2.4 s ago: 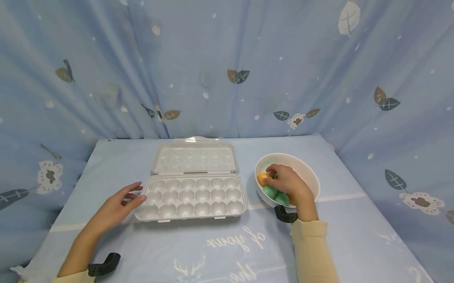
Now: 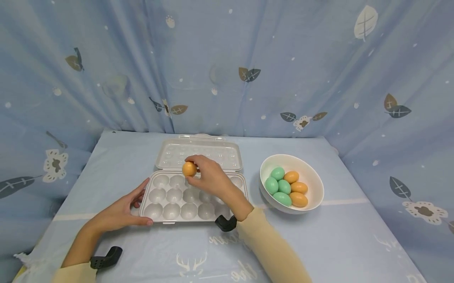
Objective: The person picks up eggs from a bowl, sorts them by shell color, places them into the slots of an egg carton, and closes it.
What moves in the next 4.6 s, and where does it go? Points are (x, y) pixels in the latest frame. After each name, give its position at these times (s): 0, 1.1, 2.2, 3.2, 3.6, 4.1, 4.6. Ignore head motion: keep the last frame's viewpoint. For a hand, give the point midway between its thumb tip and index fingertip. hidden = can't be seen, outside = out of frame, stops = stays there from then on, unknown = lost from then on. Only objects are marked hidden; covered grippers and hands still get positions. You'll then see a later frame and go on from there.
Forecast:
orange egg: (189, 168) (159, 180) stops
right hand: (183, 171) (155, 180) (186, 166) (239, 162) (264, 156) (284, 157) (284, 167)

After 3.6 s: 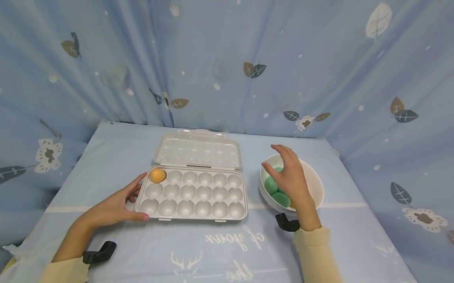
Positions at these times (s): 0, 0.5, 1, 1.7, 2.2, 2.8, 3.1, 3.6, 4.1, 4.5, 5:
orange egg: (292, 178) (292, 178) (292, 178) (290, 178) (292, 181) (292, 184) (292, 184) (293, 179) (292, 170) (285, 165) (274, 162)
right hand: (266, 156) (287, 157) (285, 167) (284, 175) (285, 179) (287, 184) (288, 184) (290, 179) (289, 169) (283, 165) (271, 161)

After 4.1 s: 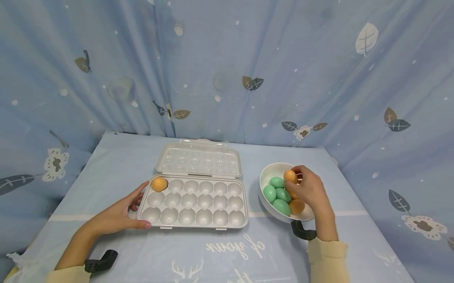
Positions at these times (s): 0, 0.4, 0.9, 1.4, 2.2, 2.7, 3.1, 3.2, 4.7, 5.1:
orange egg: (290, 177) (283, 172) (273, 169) (253, 165) (216, 168) (197, 172) (188, 177) (185, 178) (175, 185) (175, 185)
right hand: (288, 176) (281, 172) (270, 168) (249, 166) (213, 169) (193, 173) (183, 177) (181, 179) (178, 181) (191, 173)

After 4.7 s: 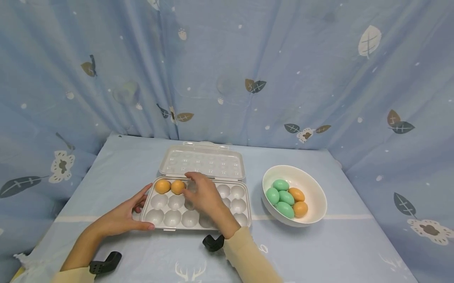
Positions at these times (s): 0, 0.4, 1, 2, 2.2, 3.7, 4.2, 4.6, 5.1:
orange egg: (297, 195) (297, 195) (297, 195) (297, 195) hidden (297, 195) (295, 194) (295, 189) (288, 177)
right hand: (182, 182) (194, 175) (218, 166) (266, 162) (275, 164) (292, 187) (290, 192) (292, 188) (286, 174)

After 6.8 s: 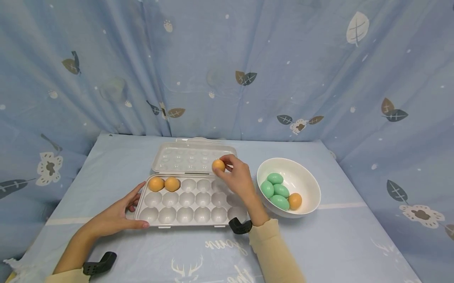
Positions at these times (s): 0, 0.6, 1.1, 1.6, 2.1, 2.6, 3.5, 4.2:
orange egg: (219, 167) (192, 179) (188, 184) stops
right hand: (215, 165) (188, 180) (184, 184) (184, 184) (195, 173) (210, 167) (252, 160) (279, 167)

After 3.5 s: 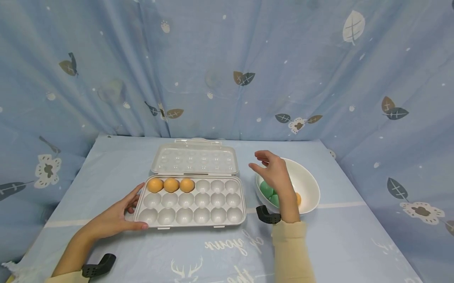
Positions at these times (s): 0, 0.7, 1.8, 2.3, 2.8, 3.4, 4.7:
orange egg: (297, 200) (297, 200) (295, 198) (291, 192) (291, 180) (277, 168) (214, 178)
right hand: (251, 160) (278, 167) (292, 192) (291, 195) (290, 181) (275, 167) (211, 179)

